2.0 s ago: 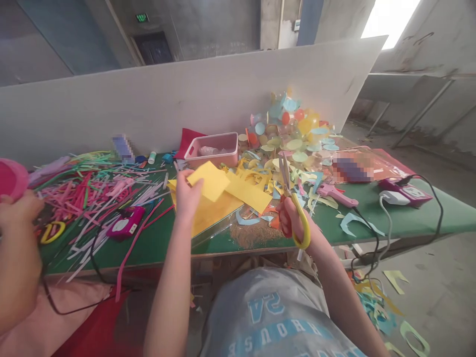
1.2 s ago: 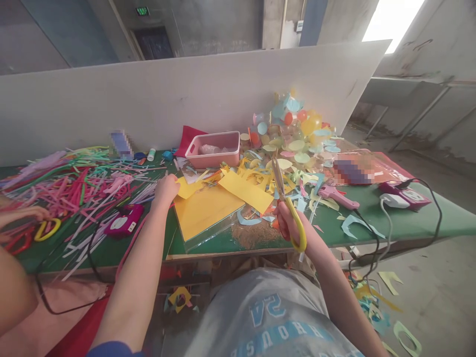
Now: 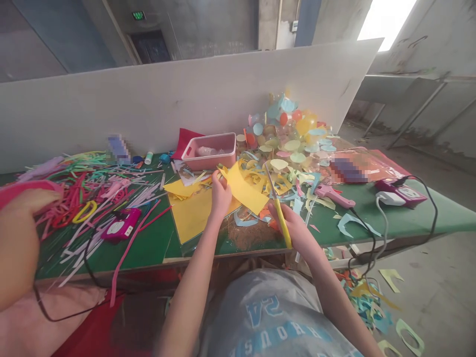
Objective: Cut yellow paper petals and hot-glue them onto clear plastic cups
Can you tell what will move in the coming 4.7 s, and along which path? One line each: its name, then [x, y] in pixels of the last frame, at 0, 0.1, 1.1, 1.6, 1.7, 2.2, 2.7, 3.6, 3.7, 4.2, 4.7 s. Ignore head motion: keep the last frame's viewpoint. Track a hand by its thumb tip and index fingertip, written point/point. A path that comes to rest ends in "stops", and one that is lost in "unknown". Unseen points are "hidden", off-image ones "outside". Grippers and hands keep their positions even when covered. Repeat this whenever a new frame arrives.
long yellow paper strip: [240, 187] [240, 187] [199, 205] [209, 210] [212, 209] [211, 211] [215, 204] [219, 203] [219, 203] [222, 201] [236, 189]
right hand: [267, 208]/[272, 218] [267, 208]/[271, 217] [238, 223]/[231, 201] [241, 223]/[225, 217] [242, 223]/[225, 217] [237, 235]/[226, 228] [238, 220]/[241, 229] [239, 222]/[245, 219] [238, 222]/[245, 218] [241, 218]/[251, 225] [252, 209]/[256, 218]

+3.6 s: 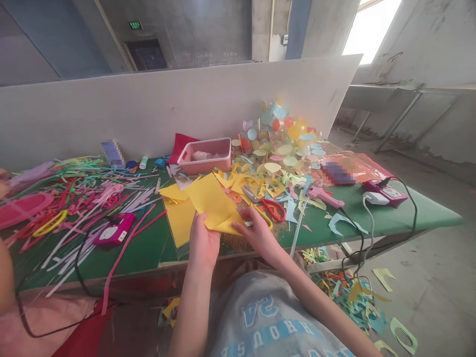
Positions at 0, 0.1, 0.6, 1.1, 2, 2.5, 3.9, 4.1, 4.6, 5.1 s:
scissors with yellow and red handles: [263, 206] [263, 206] [263, 206] [263, 206] [263, 206] [263, 206] [257, 206] [255, 207] [258, 194] [247, 218]
long yellow paper strip: [214, 203] [214, 203] [218, 202] [231, 190] [230, 201] [246, 203] [213, 206] [217, 198] [210, 187] [190, 190]
left hand: [210, 210]/[208, 197] [210, 210]/[209, 197] [211, 208]/[212, 195] [235, 212]/[236, 210] [229, 211]/[228, 218] [241, 213]/[242, 216] [216, 207]/[207, 204] [220, 210]/[216, 207] [206, 209]/[204, 211] [192, 205]/[194, 207]
right hand: [234, 223]/[240, 221] [233, 223]/[241, 219] [237, 220]/[246, 226] [246, 210]/[251, 219] [249, 210]/[251, 211] [242, 214]/[240, 218] [258, 212]/[265, 209] [260, 214]/[264, 209] [258, 201]/[264, 198] [238, 239]/[251, 233]

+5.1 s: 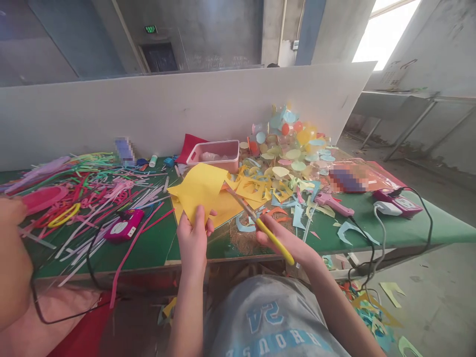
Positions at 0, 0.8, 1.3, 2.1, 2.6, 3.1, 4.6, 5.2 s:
scissors with yellow and red handles: [257, 221] [254, 231] [253, 230] [253, 230] [254, 229] [251, 226] [266, 221] [266, 220]
long yellow paper strip: [201, 190] [225, 192] [225, 193] [225, 195] [227, 205] [230, 213] [181, 190] [191, 193]
yellow paper square: hidden hidden hidden hidden hidden [248, 194] [250, 214] [250, 214]
left hand: [203, 204]/[204, 207] [221, 208]/[221, 211] [220, 208]/[222, 210] [222, 209]/[222, 212] [228, 213]/[227, 219] [235, 219]/[233, 227] [175, 191]/[173, 189] [183, 186]/[175, 181]
right hand: [247, 241]/[259, 236] [247, 242]/[256, 242] [247, 243]/[258, 244] [246, 242]/[256, 242] [251, 242]/[256, 241] [245, 238]/[248, 235] [255, 220]/[269, 235] [255, 219]/[269, 234]

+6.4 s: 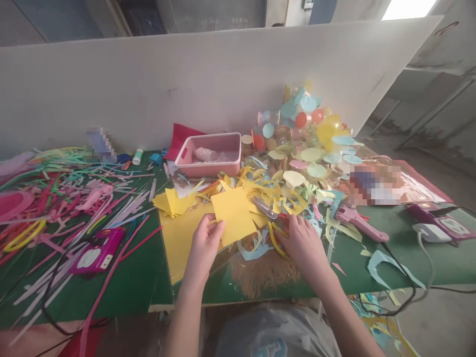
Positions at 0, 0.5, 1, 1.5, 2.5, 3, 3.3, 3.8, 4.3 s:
scissors with yellow and red handles: [276, 221] [279, 221] [279, 221] [279, 221] [279, 221] [275, 222] [274, 221] [283, 223] [272, 247]
yellow paper square: [234, 215] [243, 215] [239, 212] [236, 209] [240, 208] [227, 210] [229, 212] [218, 206] [220, 202]
left hand: [227, 220]/[225, 218] [240, 230]/[238, 222] [235, 221]/[234, 213] [232, 218]/[232, 211] [241, 218]/[241, 221] [231, 219]/[232, 227] [233, 224]/[233, 230] [221, 218]/[222, 228] [224, 214]/[226, 224]
right hand: [278, 228]/[283, 224] [256, 241]/[246, 239] [259, 221]/[260, 230] [254, 215]/[256, 219] [254, 217]/[255, 226] [283, 225]/[282, 224] [278, 231]/[281, 224] [271, 227]/[276, 225] [261, 264]/[275, 262]

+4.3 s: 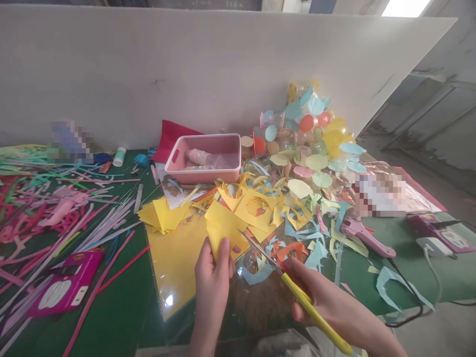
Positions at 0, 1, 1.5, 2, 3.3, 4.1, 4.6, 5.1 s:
scissors with yellow and red handles: [283, 276] [282, 276] [281, 273] [276, 274] [281, 250] [281, 253] [280, 253] [292, 251]
yellow paper square: [225, 230] [238, 233] [245, 242] [244, 248] hidden [158, 211] [155, 210] [159, 211]
left hand: [227, 239]/[229, 247] [241, 243]/[240, 250] [249, 252]/[248, 264] [247, 256]/[245, 270] unknown
right hand: [277, 307]/[287, 294] [283, 301]/[284, 294] [284, 303]/[275, 288] [277, 301]/[273, 290] [268, 259]/[282, 272] [267, 260]/[280, 274] [268, 261]/[279, 274] [276, 257]/[287, 272]

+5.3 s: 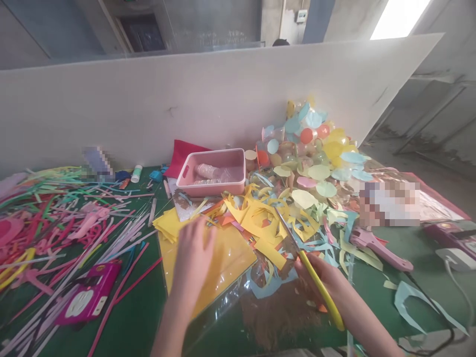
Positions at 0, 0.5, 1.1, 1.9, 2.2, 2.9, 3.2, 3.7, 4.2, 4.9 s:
scissors with yellow and red handles: [303, 257] [297, 244] [283, 239] [291, 244] stops
yellow paper square: [170, 224] [170, 224] [170, 224] [170, 224] [172, 219] [195, 262] outside outside outside outside
left hand: [216, 230]/[210, 218] [266, 232]/[270, 226] [238, 233]/[241, 229] [218, 248]/[212, 238] [186, 229]/[175, 224] [185, 276]/[189, 267] [242, 324]/[235, 293] [254, 337]/[241, 305] [275, 352]/[276, 339] [285, 344]/[279, 352]
right hand: [290, 263]/[300, 278] [290, 253]/[302, 260] [283, 254]/[289, 242] [308, 260]/[311, 274] [311, 269]/[321, 291] [304, 303]/[296, 284] [285, 350]/[272, 318] [300, 344]/[284, 340] [300, 322]/[293, 320] [304, 325]/[300, 325]

